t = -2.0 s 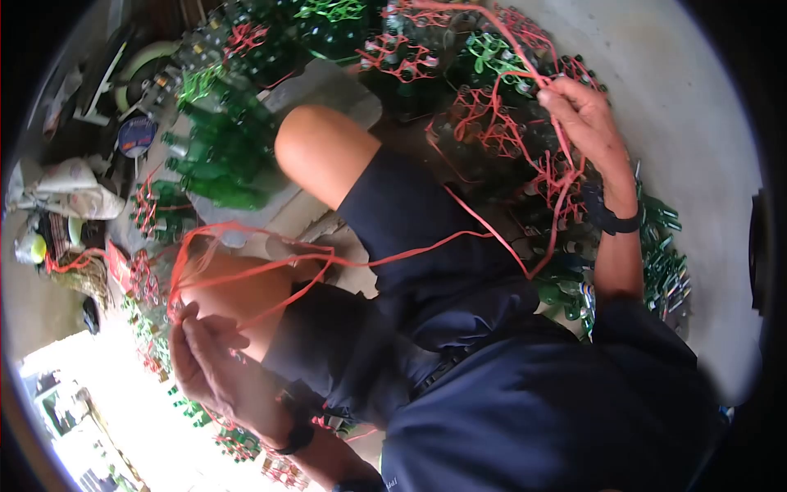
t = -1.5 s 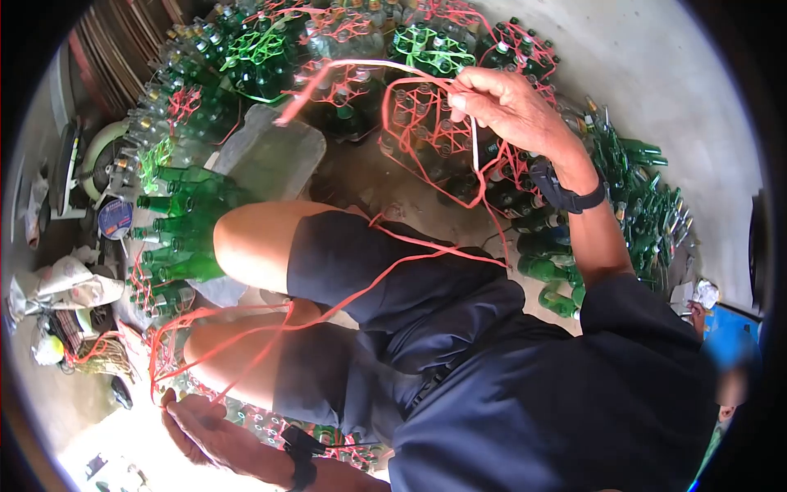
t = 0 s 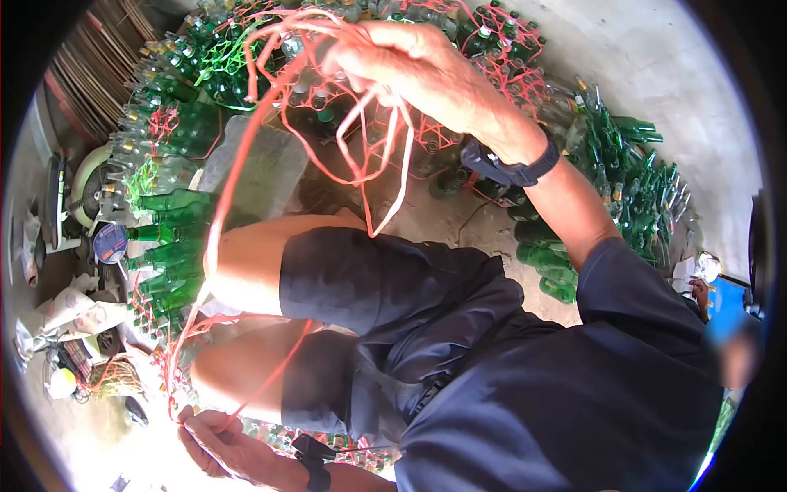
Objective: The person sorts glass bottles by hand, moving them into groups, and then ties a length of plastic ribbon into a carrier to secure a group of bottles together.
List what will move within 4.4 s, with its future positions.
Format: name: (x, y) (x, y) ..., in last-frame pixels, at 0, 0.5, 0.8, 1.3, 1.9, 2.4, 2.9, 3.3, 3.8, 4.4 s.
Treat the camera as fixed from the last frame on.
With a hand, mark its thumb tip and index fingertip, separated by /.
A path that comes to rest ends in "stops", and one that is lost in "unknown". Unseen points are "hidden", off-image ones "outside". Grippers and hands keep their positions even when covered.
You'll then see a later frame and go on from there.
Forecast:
red plastic ribbon: (268, 98) (250, 107) (346, 259) (239, 342) (268, 346) (273, 340) (267, 355) (283, 367) stops
left hand: (185, 422)/(181, 405) (202, 412)/(207, 400) (224, 391)/(221, 378) (263, 367)/(255, 353) (270, 358)/(281, 341) (290, 356)/(299, 343) (278, 359)/(292, 352) (282, 361)/(292, 360) (285, 364)/(296, 364) (288, 368)/(277, 353)
right hand: (346, 60)/(337, 77) (323, 74)/(320, 93) (374, 178)/(372, 167) (266, 325)/(233, 303) (297, 336)/(288, 336) (281, 347)/(285, 339) (277, 353)/(284, 359) (277, 354)/(291, 364) (249, 289)/(242, 314) (244, 283)/(255, 304)

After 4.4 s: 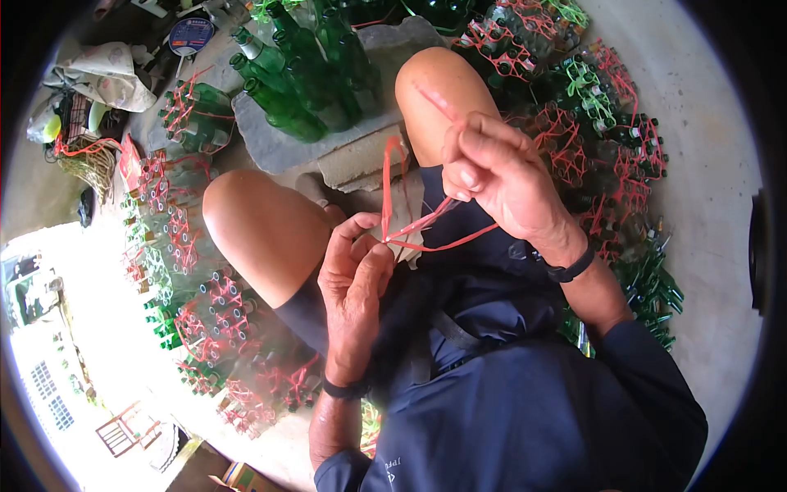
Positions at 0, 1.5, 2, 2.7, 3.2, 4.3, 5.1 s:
red plastic ribbon: (391, 239) (412, 226) (408, 226) (404, 235) (412, 247) (414, 257) (413, 254)
left hand: (381, 243)/(379, 220) (412, 262)/(394, 235) (416, 245)/(408, 230) (393, 249)/(402, 243) (390, 257)/(397, 263) (400, 266)/(407, 273) (397, 267)/(382, 252)
right hand: (481, 123)/(464, 150) (426, 233)/(433, 252) (418, 221)/(410, 239) (423, 221)/(425, 236) (433, 229)/(452, 244) (429, 256)/(449, 274) (426, 248)/(454, 266)

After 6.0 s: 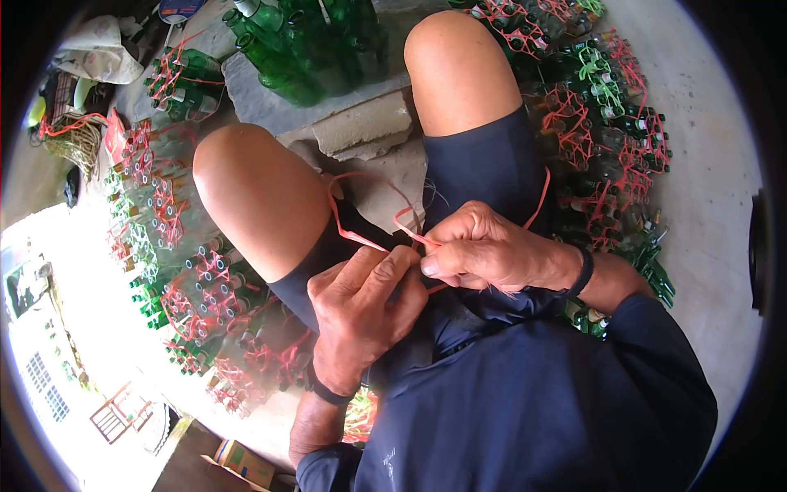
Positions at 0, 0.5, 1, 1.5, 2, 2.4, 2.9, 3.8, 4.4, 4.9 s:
red plastic ribbon: (416, 239) (411, 254) (405, 245) (410, 244) (413, 242) (415, 254) (412, 248) (407, 247) (407, 244) (397, 236)
left hand: (404, 269)/(408, 250) (394, 262)/(395, 250) (380, 266)/(382, 249) (382, 266)/(389, 256) (387, 265)/(393, 257) (397, 266)/(402, 256) (390, 262)/(395, 250) (389, 255)/(402, 257) (392, 259)/(400, 259) (379, 256)/(395, 248)
right hand: (429, 261)/(464, 283) (434, 246)/(455, 271) (442, 231)/(450, 255) (458, 171)/(447, 132) (556, 156)/(564, 100) (437, 238)/(442, 229) (437, 230)/(447, 225) (433, 234)/(438, 230) (434, 233)/(437, 227) (417, 272)/(422, 247)

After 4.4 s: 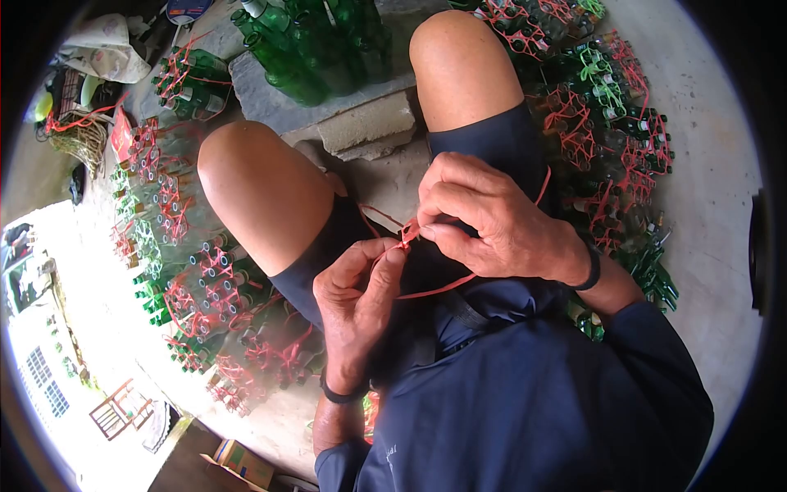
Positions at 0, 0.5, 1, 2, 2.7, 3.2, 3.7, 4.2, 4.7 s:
red plastic ribbon: (407, 235) (398, 226) (391, 229) (398, 229) (399, 229) (400, 228) (408, 230) (410, 218) (410, 220)
left hand: (392, 249)/(401, 251) (380, 245)/(396, 239) (372, 241)/(387, 231) (399, 252)/(405, 243) (385, 233)/(390, 226) (369, 229)/(380, 219) (374, 223)/(386, 222) (374, 226)/(388, 225) (362, 221)/(386, 226)
right hand: (434, 223)/(436, 217) (417, 262)/(422, 237) (423, 251)/(427, 242) (413, 216)/(403, 225) (410, 216)/(410, 228) (411, 210)/(409, 224) (414, 216)/(416, 224) (420, 191)/(416, 205) (418, 195)/(416, 209)

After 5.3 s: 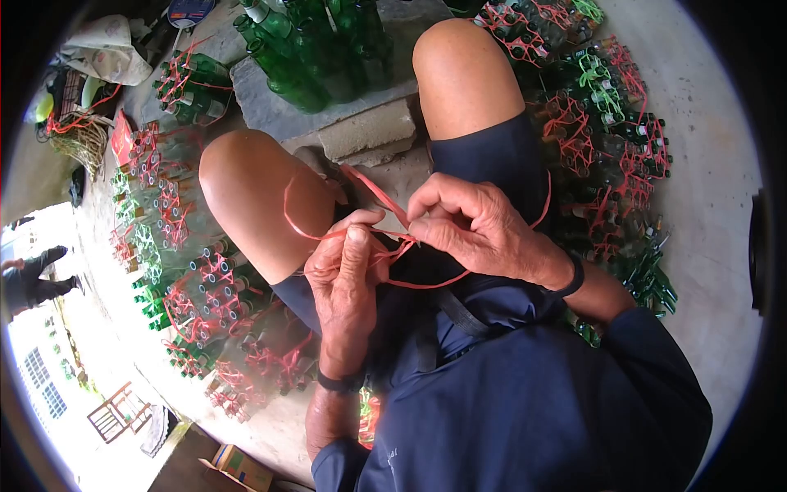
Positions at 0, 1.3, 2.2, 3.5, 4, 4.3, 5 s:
red plastic ribbon: (407, 237) (412, 212) (411, 214) (408, 211) (413, 215) (408, 220) (408, 218)
left hand: (357, 226)/(378, 216) (405, 223)/(406, 210) (390, 221)/(403, 226) (385, 217)/(403, 225) (405, 222)/(429, 241) (406, 216)/(433, 242) (394, 225)/(416, 241)
right hand: (421, 219)/(421, 213) (428, 195)/(416, 204) (427, 198)/(418, 202) (429, 204)/(419, 204) (429, 195)/(419, 193) (424, 203)/(411, 199) (419, 225)/(406, 193)

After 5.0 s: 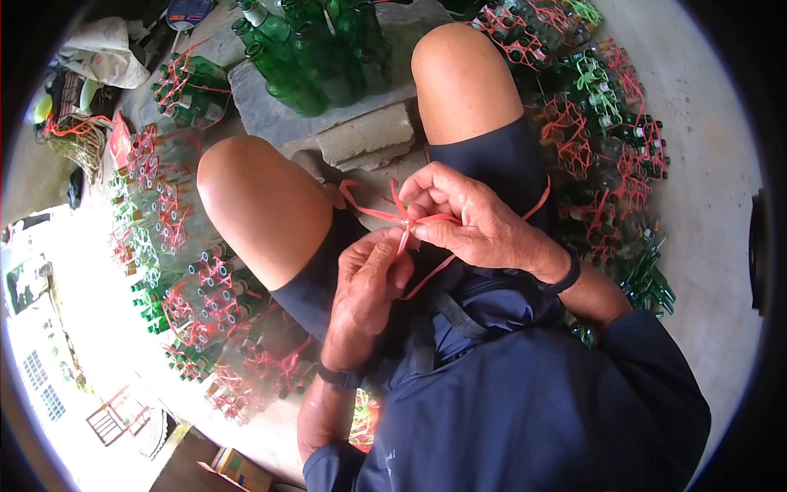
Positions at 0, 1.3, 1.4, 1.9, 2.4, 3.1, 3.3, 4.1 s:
left hand: (393, 231)/(415, 246) (403, 233)/(408, 226) (403, 233)/(406, 226) (401, 235)/(399, 227) (403, 237)/(402, 228) (394, 236)/(396, 232) (389, 236)/(393, 231) (387, 231)/(393, 224)
right hand: (419, 231)/(405, 199) (426, 234)/(414, 212) (424, 236)/(415, 215) (420, 229)/(414, 217) (423, 222)/(414, 226) (419, 225)/(421, 224) (418, 228)/(421, 224) (407, 243)/(412, 228)

